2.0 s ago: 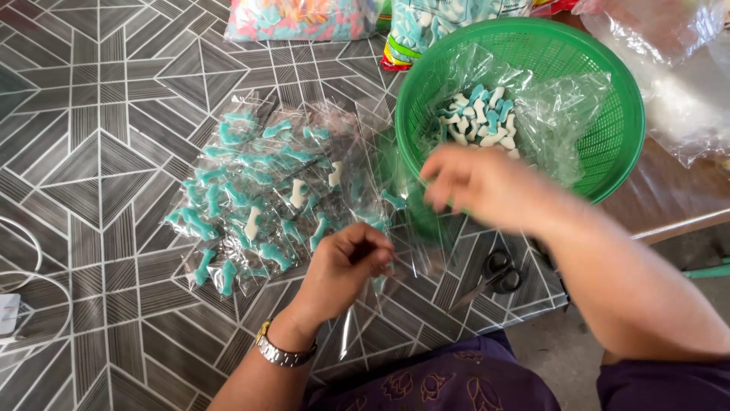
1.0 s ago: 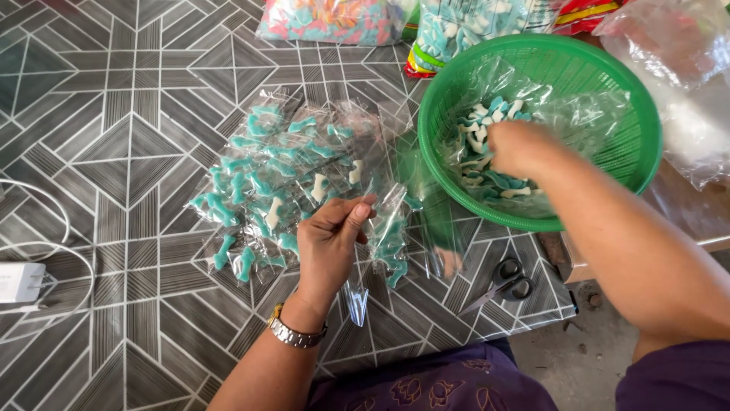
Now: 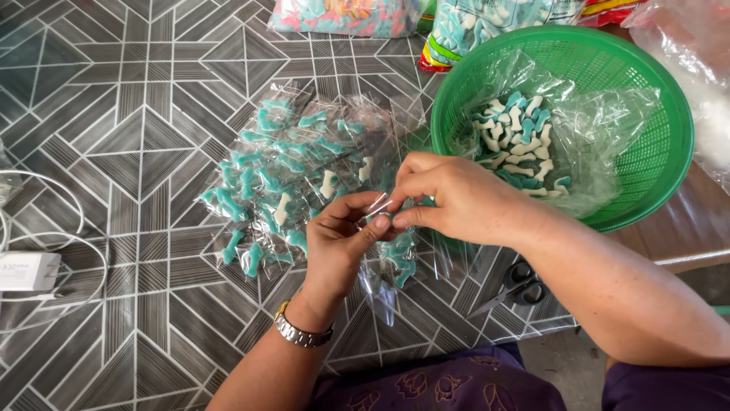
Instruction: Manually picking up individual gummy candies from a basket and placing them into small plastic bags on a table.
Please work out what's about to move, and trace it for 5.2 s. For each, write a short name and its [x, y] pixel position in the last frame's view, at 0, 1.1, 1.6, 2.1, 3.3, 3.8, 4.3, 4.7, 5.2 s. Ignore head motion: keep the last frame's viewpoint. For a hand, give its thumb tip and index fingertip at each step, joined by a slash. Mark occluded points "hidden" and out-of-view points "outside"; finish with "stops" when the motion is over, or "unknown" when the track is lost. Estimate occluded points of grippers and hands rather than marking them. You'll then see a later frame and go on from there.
small clear plastic bag: [380, 245] [398, 210] [392, 211] [377, 191] [342, 208] [350, 210] [370, 197] [357, 186] [366, 169]
blue and white gummy candy: [384, 217] [395, 220] [387, 205] [381, 192] [387, 201] [381, 211] hidden hidden hidden
left hand: [387, 218]/[381, 194] [411, 244]/[404, 223] [399, 225]/[394, 223] [372, 207]/[356, 198] [368, 214]/[336, 188] [369, 217]/[343, 187] [374, 210]/[314, 166] [379, 223]/[374, 223] [372, 209]/[341, 181]
right hand: [394, 220]/[393, 215] [396, 214]/[397, 180] [387, 209]/[382, 183] [393, 210]/[398, 173] [384, 213]/[386, 184] [379, 230]/[382, 184] [375, 237]/[372, 213] [382, 226]/[387, 182] [385, 220]/[392, 178]

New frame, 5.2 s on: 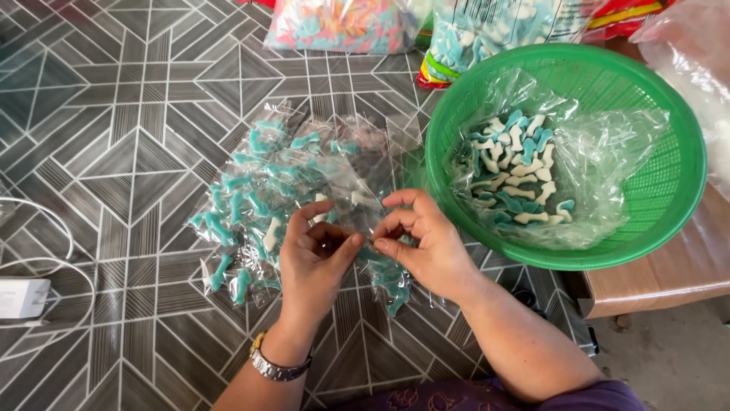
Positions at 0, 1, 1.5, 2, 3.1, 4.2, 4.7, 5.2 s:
small clear plastic bag: [354, 196] [399, 233] [395, 228] [395, 228] hidden hidden hidden hidden
small clear plastic bag: hidden [443, 251] [437, 255] [429, 253] [399, 226] [408, 276] [403, 252] [394, 256]
left hand: [360, 237]/[329, 207] [403, 270]/[403, 245] [426, 304]/[428, 287] [426, 283]/[424, 302] [377, 262]/[367, 267] [429, 328]/[429, 320] [371, 258]/[372, 228] [372, 252]/[358, 221]
right hand: [375, 247]/[383, 204] [447, 276]/[441, 270] [450, 266]/[443, 263] [431, 296]/[435, 296] [444, 287]/[443, 260] [414, 327]/[413, 277] [439, 293]/[437, 293] [415, 311]/[414, 309]

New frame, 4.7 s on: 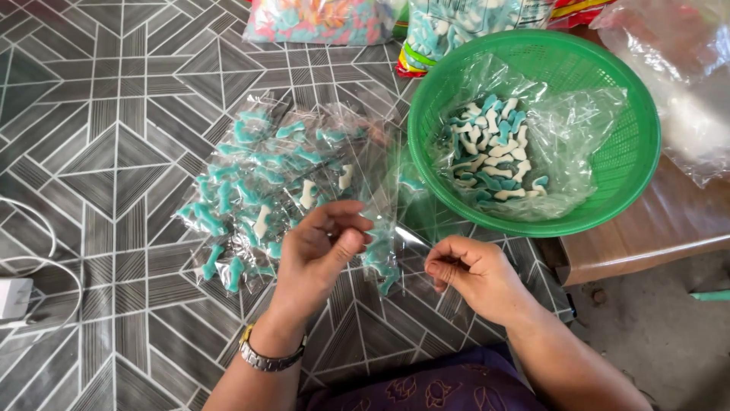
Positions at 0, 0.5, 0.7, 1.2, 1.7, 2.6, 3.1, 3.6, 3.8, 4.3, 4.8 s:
small clear plastic bag: [390, 228] [383, 233] [388, 223] [380, 218] [370, 244] [370, 239] [369, 210] [368, 162] [338, 179] [305, 224] [340, 224]
blue and white gummy candy: hidden hidden hidden hidden hidden [381, 225] [370, 228] [362, 231] [347, 219] [366, 213] [374, 220]
left hand: [361, 231]/[360, 205] [362, 227]/[346, 199] [379, 236]/[383, 230] [373, 236]/[379, 230] [371, 225]/[376, 227] [376, 234]/[375, 211] [392, 259]/[381, 207] [373, 245]/[374, 216] [354, 220]/[348, 204] [361, 222]/[350, 208] [366, 232]/[351, 229]
right hand: [426, 266]/[425, 266] [405, 285]/[403, 284] [386, 292]/[385, 280] [505, 149]/[518, 147] [510, 153]/[520, 141] [396, 202]/[381, 196] [383, 201]/[377, 208] [406, 171]/[424, 126] [364, 239]/[369, 207] [374, 219]/[377, 215] [370, 232]/[374, 231]

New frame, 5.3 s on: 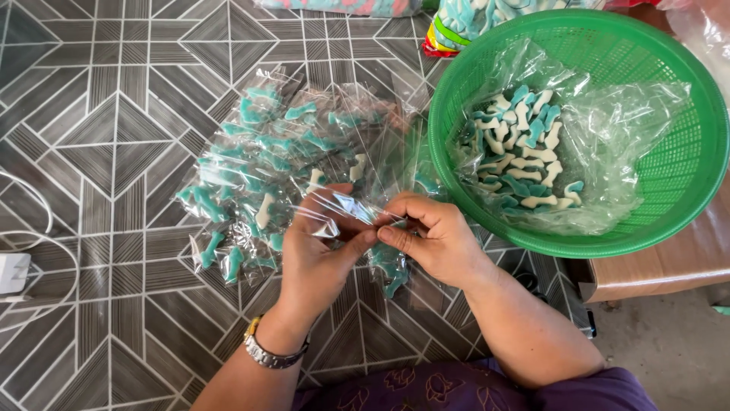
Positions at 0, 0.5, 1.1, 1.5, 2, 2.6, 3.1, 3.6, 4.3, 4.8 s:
small clear plastic bag: [336, 209] [359, 151] [383, 193] [386, 184] [386, 184] [386, 184] [386, 184] [386, 184] hidden hidden
small clear plastic bag: hidden hidden [446, 239] [456, 265] [428, 259] [419, 266] [424, 278] [411, 269] [385, 244] [391, 238]
blue and white gummy candy: hidden hidden hidden hidden hidden hidden hidden hidden [481, 152] [427, 189]
left hand: [378, 236]/[350, 192] [367, 213]/[291, 163] [391, 236]/[389, 208] [421, 259]/[427, 263] [400, 283]/[428, 256] [416, 288]/[435, 289] [356, 234]/[310, 207] [417, 277]/[422, 275] [380, 228]/[386, 232] [376, 230]/[387, 224]
right hand: [377, 231]/[376, 223] [388, 201]/[404, 188] [446, 265]/[445, 259] [444, 288]/[440, 286] [463, 268]/[471, 217] [429, 272]/[443, 218] [459, 260]/[446, 265] [516, 176]/[514, 179] [504, 180]/[507, 151] [450, 195]/[435, 178]

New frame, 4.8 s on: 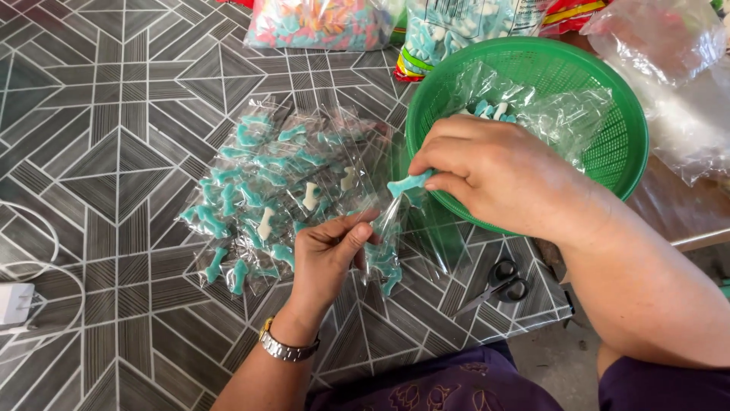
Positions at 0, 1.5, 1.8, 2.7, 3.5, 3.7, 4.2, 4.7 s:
small clear plastic bag: [382, 234] [380, 247] [381, 243] [388, 242] [369, 248] [368, 250] [399, 201] [395, 212]
blue and white gummy candy: [409, 183] [392, 202] [394, 196] [391, 205] [368, 217] [363, 219] [385, 233] [397, 234]
left hand: [368, 226]/[377, 222] [363, 225]/[374, 221] [367, 228]/[372, 208] [376, 238]/[374, 209] [363, 219]/[362, 219] [364, 217]/[357, 220] [392, 250]/[386, 252] [399, 254]/[392, 237]
right hand: [429, 186]/[415, 172] [408, 194]/[399, 194] [410, 189]/[400, 190] [404, 205]/[399, 198] [369, 224]/[371, 227] [369, 238]/[369, 231] [435, 175]/[435, 167] [388, 214]/[392, 200]

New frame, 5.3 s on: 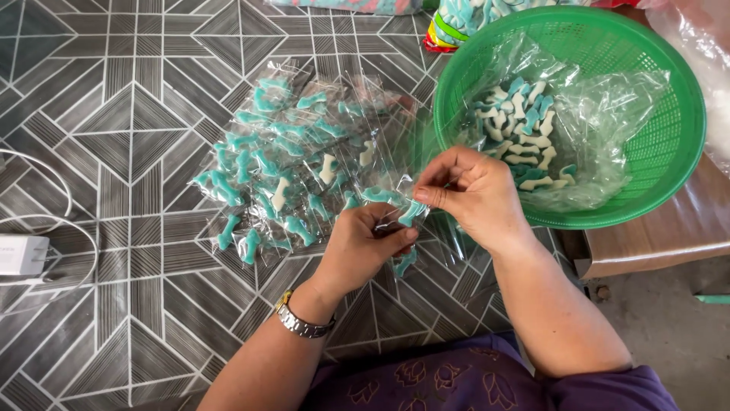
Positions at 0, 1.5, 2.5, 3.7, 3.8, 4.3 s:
small clear plastic bag: [405, 196] [385, 176] [393, 165] [398, 174] stops
blue and white gummy candy: [413, 210] hidden hidden [395, 203] stops
small clear plastic bag: hidden hidden hidden [452, 229] [451, 235] [440, 215]
left hand: [414, 234]/[409, 230] [408, 218]/[395, 219] [403, 216]/[411, 192] [432, 258]/[436, 254] [449, 247]/[448, 251] [421, 249]/[432, 210]
right hand: [408, 193]/[419, 177] [397, 209]/[410, 170] [402, 194]/[395, 184] [475, 223]/[471, 224] [470, 232]/[465, 234] [466, 252]/[475, 229]

